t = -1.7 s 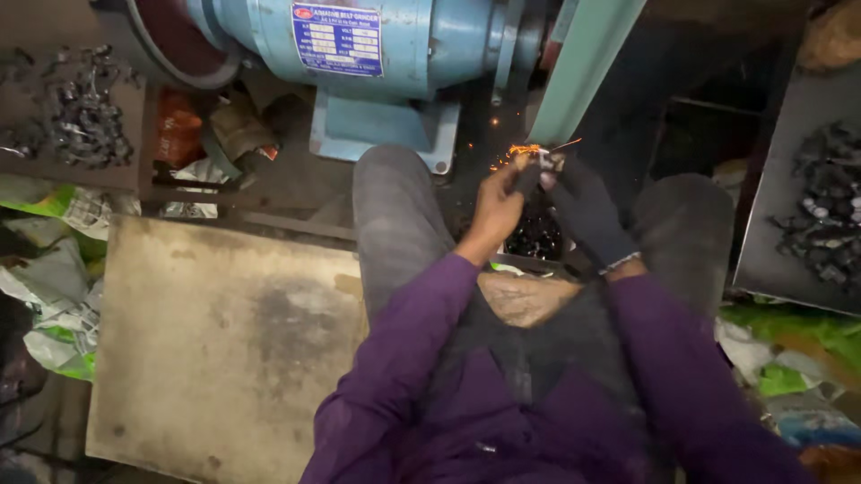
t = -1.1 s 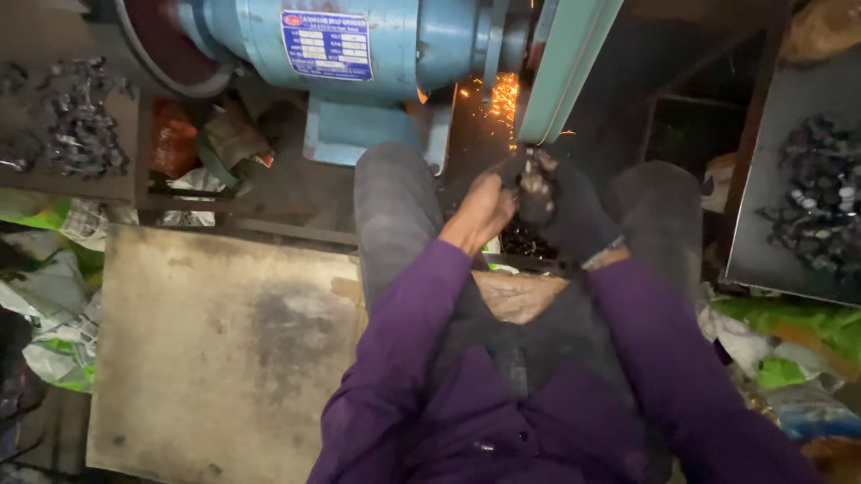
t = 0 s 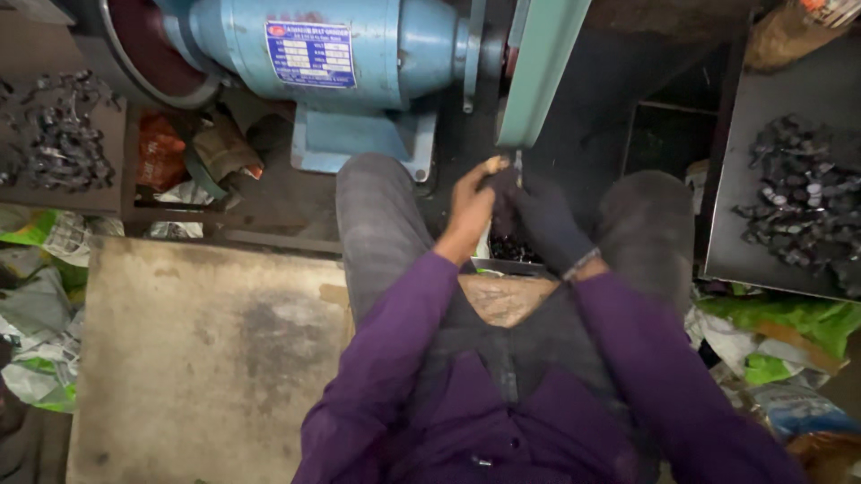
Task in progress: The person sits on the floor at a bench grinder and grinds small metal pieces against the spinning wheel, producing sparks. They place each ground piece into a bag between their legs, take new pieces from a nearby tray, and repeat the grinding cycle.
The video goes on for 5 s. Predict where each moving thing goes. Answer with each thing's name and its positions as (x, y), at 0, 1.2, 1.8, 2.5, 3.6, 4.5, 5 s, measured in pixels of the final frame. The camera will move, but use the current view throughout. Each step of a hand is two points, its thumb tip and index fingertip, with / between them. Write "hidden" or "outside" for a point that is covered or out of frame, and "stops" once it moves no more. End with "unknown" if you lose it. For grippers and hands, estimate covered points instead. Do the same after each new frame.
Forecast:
small metal piece: (518, 163) (554, 175) hidden hidden hidden hidden hidden
small metal piece: hidden hidden hidden (496, 190) (510, 153) (528, 149) (506, 156)
left hand: (507, 180)/(515, 170) (515, 215)/(543, 199) (526, 237)/(558, 206) (490, 208)/(501, 175) (495, 167)/(513, 159) (516, 173)/(525, 150) (493, 179)/(500, 174)
right hand: (511, 193)/(506, 195) (613, 148)/(605, 149) (770, 119)/(780, 112) (509, 212)/(501, 218) (519, 161)/(515, 168) (542, 143)/(532, 159) (504, 181)/(501, 185)

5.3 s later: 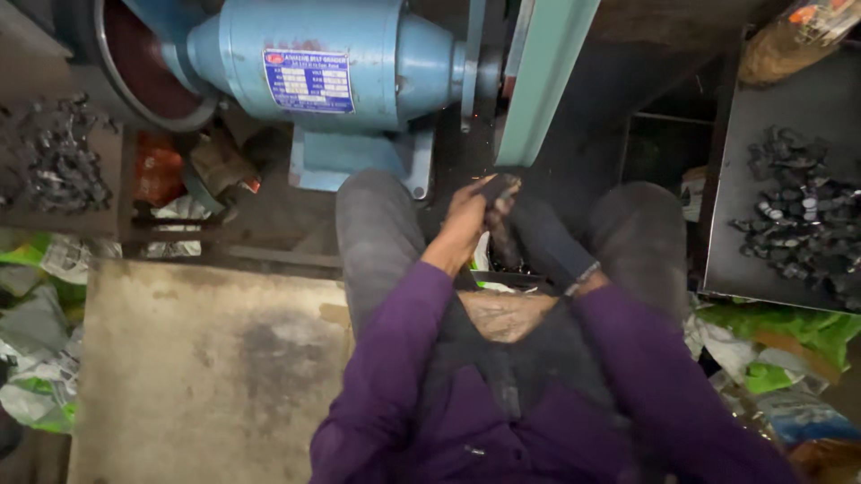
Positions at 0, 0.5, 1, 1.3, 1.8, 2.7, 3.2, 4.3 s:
small metal piece: (509, 190) (538, 172) hidden hidden hidden hidden hidden hidden
small metal piece: hidden hidden hidden hidden (502, 221) (513, 195) (522, 188) (512, 179)
left hand: (502, 190)/(514, 183) (509, 218)/(517, 182) (513, 273)/(525, 246) (521, 248)/(534, 225) (494, 230)/(502, 207) (507, 195)/(522, 186) (507, 192)/(520, 182) (496, 205)/(506, 193)
right hand: (505, 200)/(496, 210) (549, 164)/(533, 167) (756, 145)/(765, 143) (718, 139)/(736, 125) (519, 239)/(510, 244) (519, 209)/(509, 215) (523, 198)/(514, 194) (509, 211)/(505, 218)

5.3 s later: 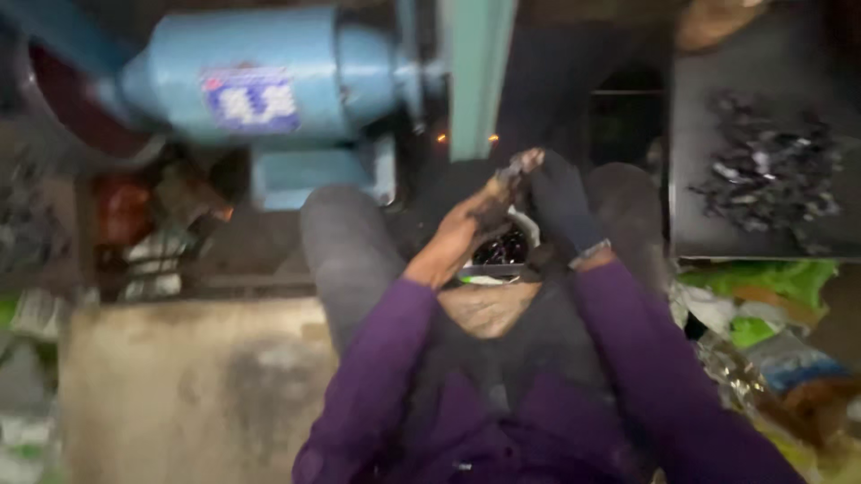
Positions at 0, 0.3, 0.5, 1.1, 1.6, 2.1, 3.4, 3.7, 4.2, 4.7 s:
small metal piece: hidden hidden hidden (490, 204) (477, 171) (481, 175) (495, 166) (477, 184) (476, 178) (499, 160)
left hand: (492, 218)/(505, 194) (520, 289)/(565, 252) (524, 258)/(566, 228) (467, 221)/(472, 190) (462, 203)/(472, 184) (469, 199)/(477, 175) (487, 193)/(495, 164) (473, 204)/(472, 176) (468, 177)/(479, 175) (481, 193)/(488, 169)
right hand: (525, 157)/(520, 163) (695, 102)/(706, 98) (714, 104)/(715, 96) (504, 204)/(497, 205) (483, 183)/(475, 187) (485, 198)/(487, 191) (507, 160)/(493, 165) (481, 213)/(476, 212) (472, 197)/(468, 203) (511, 150)/(500, 153)

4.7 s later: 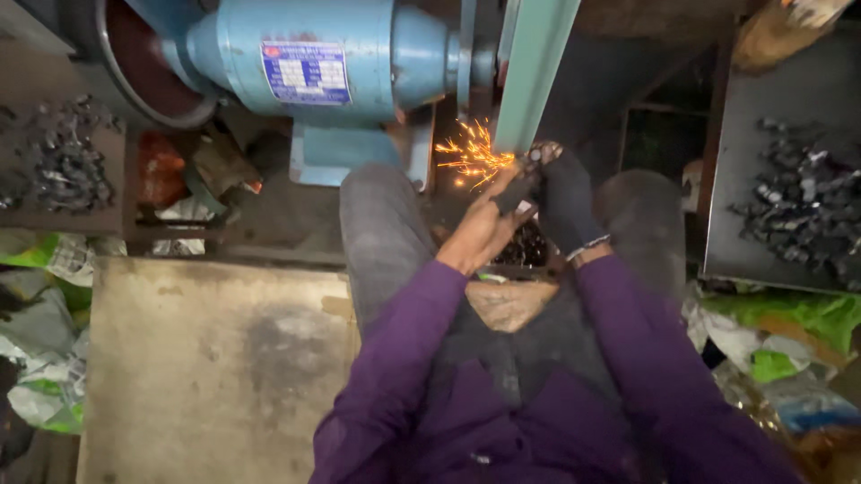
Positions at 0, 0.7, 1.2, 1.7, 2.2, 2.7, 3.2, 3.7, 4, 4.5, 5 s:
small metal piece: hidden hidden hidden hidden hidden hidden (657, 133) (500, 196) (515, 165) (513, 173) (509, 162)
left hand: (511, 188)/(521, 166) (544, 266)/(549, 228) (566, 273)/(568, 229) (558, 274)/(557, 226) (549, 263)/(541, 220) (538, 295)/(576, 260) (547, 251)/(570, 213) (506, 195)/(505, 181) (495, 191)/(508, 181) (500, 182)/(511, 168) (496, 175)/(516, 156)
right hand: (547, 148)/(535, 150) (675, 152)/(646, 153) (608, 173)/(593, 185) (582, 175)/(566, 178) (576, 190)/(565, 167) (791, 115)/(828, 88) (682, 121)/(694, 101) (514, 212)/(507, 218) (517, 182)/(506, 190) (511, 192)/(514, 187) (518, 162)/(510, 167)

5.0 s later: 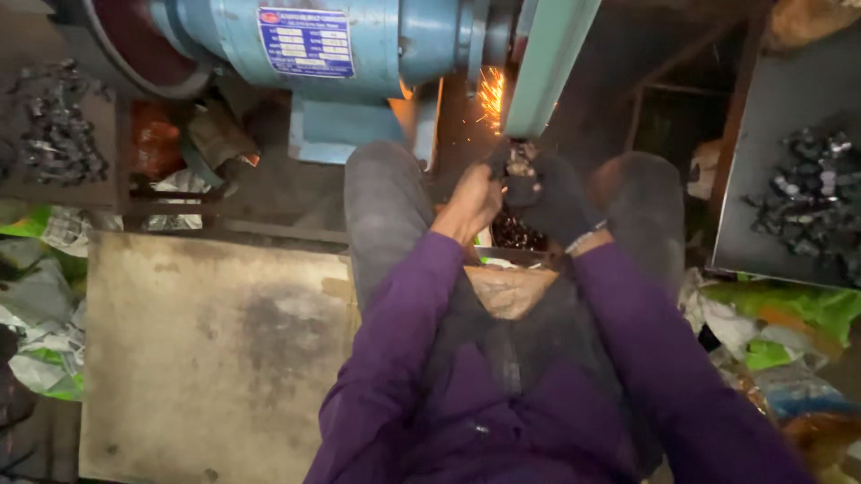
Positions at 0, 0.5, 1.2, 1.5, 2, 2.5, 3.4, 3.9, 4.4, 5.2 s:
small metal piece: (518, 149) (501, 196) (523, 156) (517, 146) (516, 170) (566, 172) hidden hidden hidden hidden
small metal piece: hidden hidden hidden hidden hidden hidden hidden (495, 199) (518, 152) (520, 159)
left hand: (503, 162)/(526, 144) (495, 178)/(501, 159) (499, 184)/(513, 157) (505, 164)/(515, 155) (500, 171)/(513, 155) (541, 206)/(554, 166) (523, 243)/(538, 208) (481, 179)/(486, 174) (497, 187)/(510, 168) (502, 169)/(525, 162)
right hand: (527, 150)/(519, 155) (521, 188)/(511, 183) (518, 185)/(510, 183) (514, 171)/(506, 179) (532, 164)/(526, 163) (573, 186)/(576, 164) (798, 148)/(816, 124) (516, 217)/(516, 204) (524, 169)/(518, 178) (529, 172)/(521, 175)

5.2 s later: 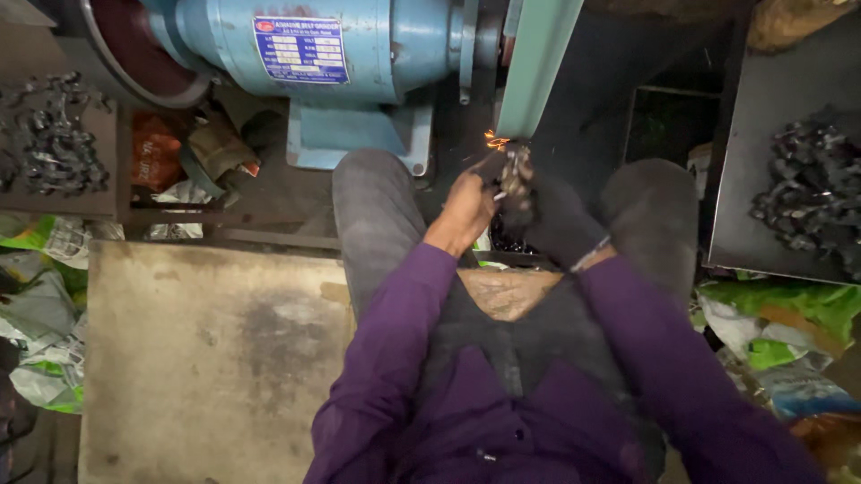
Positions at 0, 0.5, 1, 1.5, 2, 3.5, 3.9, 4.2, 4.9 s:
small metal piece: (514, 157) (508, 181) (529, 147) (513, 148) (506, 178) hidden hidden hidden hidden
small metal piece: hidden hidden hidden hidden hidden (512, 188) (507, 181) (512, 151) (518, 151)
left hand: (497, 168)/(519, 160) (496, 180)/(505, 167) (520, 177)/(530, 149) (500, 178)/(510, 165) (491, 167)/(503, 165) (502, 187)/(509, 175) (482, 180)/(487, 165) (495, 180)/(506, 161) (502, 163)/(519, 156)
right hand: (523, 169)/(516, 172) (525, 181)/(526, 165) (543, 143)/(527, 153) (513, 182)/(505, 183) (499, 193)/(510, 191) (536, 188)/(537, 169) (514, 195)/(507, 204) (517, 156)/(508, 163) (527, 159)/(522, 162)

